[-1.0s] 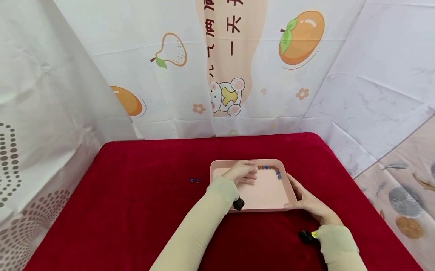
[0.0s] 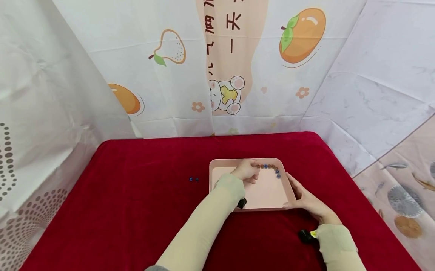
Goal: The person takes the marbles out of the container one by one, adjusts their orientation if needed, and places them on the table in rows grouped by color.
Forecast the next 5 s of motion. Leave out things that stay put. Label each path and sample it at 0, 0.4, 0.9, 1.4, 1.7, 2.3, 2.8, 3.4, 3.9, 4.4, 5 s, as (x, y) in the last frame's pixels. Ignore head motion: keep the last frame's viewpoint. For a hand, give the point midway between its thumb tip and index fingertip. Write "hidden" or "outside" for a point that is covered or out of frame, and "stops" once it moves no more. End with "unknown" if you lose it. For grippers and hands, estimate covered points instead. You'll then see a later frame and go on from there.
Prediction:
amber glass marble: (258, 166) (258, 167) (258, 168) (261, 166) (263, 165) (268, 162) hidden hidden (250, 184) (229, 190) (212, 192)
left hand: (260, 168) (260, 171) (259, 173) (260, 174) (263, 170) (272, 165) (274, 164) (263, 174) (251, 189) (230, 196) (212, 197)

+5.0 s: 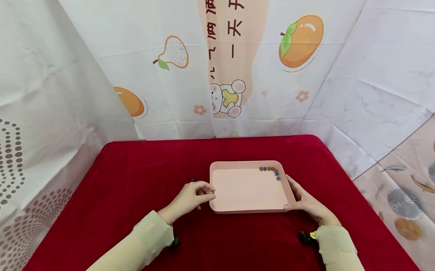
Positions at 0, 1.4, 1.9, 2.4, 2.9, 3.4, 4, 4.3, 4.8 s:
amber glass marble: (213, 192) (202, 193) stops
left hand: (213, 197) (200, 197) (200, 196) (200, 196) (199, 189) (212, 168) (230, 153) (240, 153) (250, 159)

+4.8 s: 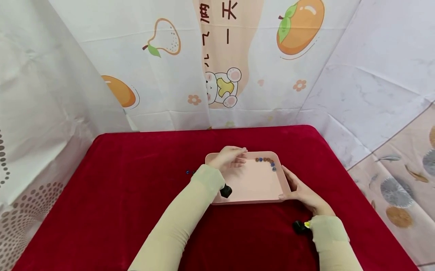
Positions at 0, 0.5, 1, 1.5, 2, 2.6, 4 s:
amber glass marble: (257, 160) (257, 160) (257, 160) (257, 160) (258, 160) (258, 161) (239, 151)
left hand: (246, 151) (252, 155) (256, 158) (259, 161) (260, 165) (260, 166) (241, 153)

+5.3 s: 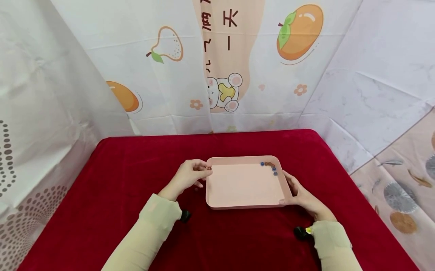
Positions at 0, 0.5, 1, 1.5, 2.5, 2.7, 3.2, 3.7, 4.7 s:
amber glass marble: (209, 168) (201, 178) (193, 183) (188, 188) stops
left hand: (210, 172) (201, 182) (191, 187) (187, 192) (187, 193) (187, 193) (186, 191) (186, 183) (201, 166)

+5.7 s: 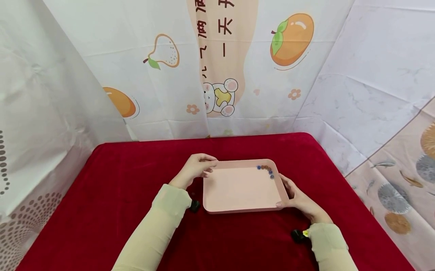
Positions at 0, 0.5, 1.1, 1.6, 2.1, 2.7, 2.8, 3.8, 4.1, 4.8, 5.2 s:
left hand: (215, 163) (223, 163) (233, 162) (235, 163) (239, 164) (243, 163) (243, 162) (256, 165) (259, 168) (261, 170) (260, 176)

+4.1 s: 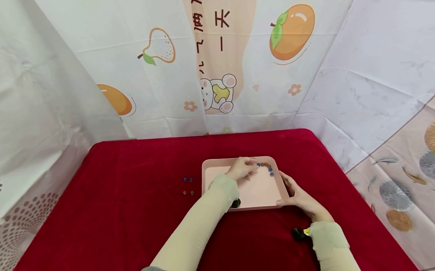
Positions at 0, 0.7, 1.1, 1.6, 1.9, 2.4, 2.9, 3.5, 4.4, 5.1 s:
blue glass marble: (258, 164) (259, 166) (257, 168) (256, 167) (256, 160) (250, 156) (238, 156) (229, 157) (212, 158) (191, 165)
left hand: (259, 166) (260, 168) (259, 174) (258, 170) (259, 163) (254, 158) (241, 158) (231, 159) (215, 160) (192, 167)

